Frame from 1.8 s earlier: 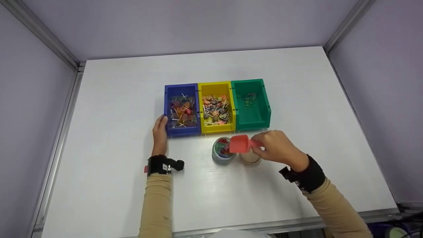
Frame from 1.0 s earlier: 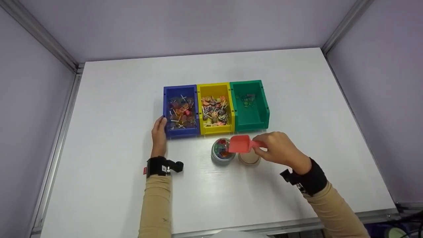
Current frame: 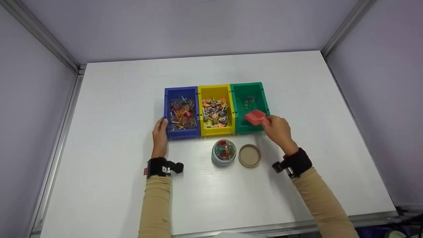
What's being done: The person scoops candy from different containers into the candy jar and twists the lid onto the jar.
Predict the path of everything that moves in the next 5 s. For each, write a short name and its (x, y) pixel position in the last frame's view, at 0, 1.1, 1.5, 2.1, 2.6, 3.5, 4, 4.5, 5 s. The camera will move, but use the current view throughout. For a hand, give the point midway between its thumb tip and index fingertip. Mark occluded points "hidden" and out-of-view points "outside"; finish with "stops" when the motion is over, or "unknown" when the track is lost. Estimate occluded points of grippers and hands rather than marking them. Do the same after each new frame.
red plastic scoop: (258, 119) (251, 113) (248, 107) (247, 105) (243, 103) (247, 105) (247, 111) (244, 106) (243, 103)
right hand: (263, 121) (254, 118) (250, 114) (249, 112) (245, 111) (248, 111) (249, 115) (246, 111) (243, 110)

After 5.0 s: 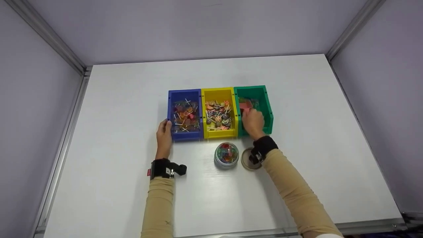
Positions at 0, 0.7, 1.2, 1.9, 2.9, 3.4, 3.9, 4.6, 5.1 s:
red plastic scoop: (246, 106) (251, 113) (258, 117) (262, 125) (250, 151) (244, 157) (247, 158) (252, 153) (255, 150)
small bunch of yellow and orange candies: hidden (245, 104) (250, 106) (250, 115) (234, 145) (227, 153) stops
right hand: (246, 113) (252, 118) (261, 122) (265, 132) (257, 156) (252, 161) (255, 160) (259, 156) (263, 153)

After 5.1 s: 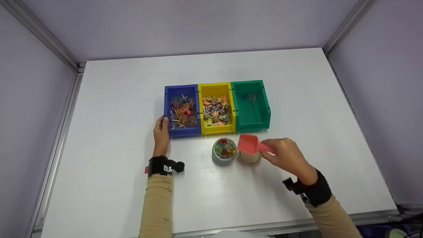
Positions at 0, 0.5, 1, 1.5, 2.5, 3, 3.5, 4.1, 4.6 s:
red plastic scoop: (252, 145) (258, 135) (259, 122) (255, 116) stops
left hand: (166, 116) (167, 116) (167, 116) (167, 116) (167, 116) (165, 116) (168, 127) (195, 141) (219, 148)
right hand: (261, 148) (266, 137) (265, 125) (261, 119) (262, 127) (262, 128) (264, 134) (253, 145) (247, 151)

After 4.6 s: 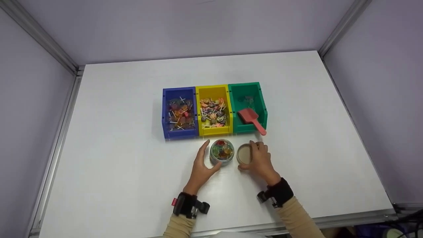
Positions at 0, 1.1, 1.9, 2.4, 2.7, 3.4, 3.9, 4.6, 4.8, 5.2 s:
round metal jar lid: (247, 155) (246, 153) (240, 139) (227, 141) (224, 145) (223, 150) stops
right hand: (244, 152) (244, 150) (241, 135) (229, 137) (225, 143) (223, 149) (221, 146) (220, 150) stops

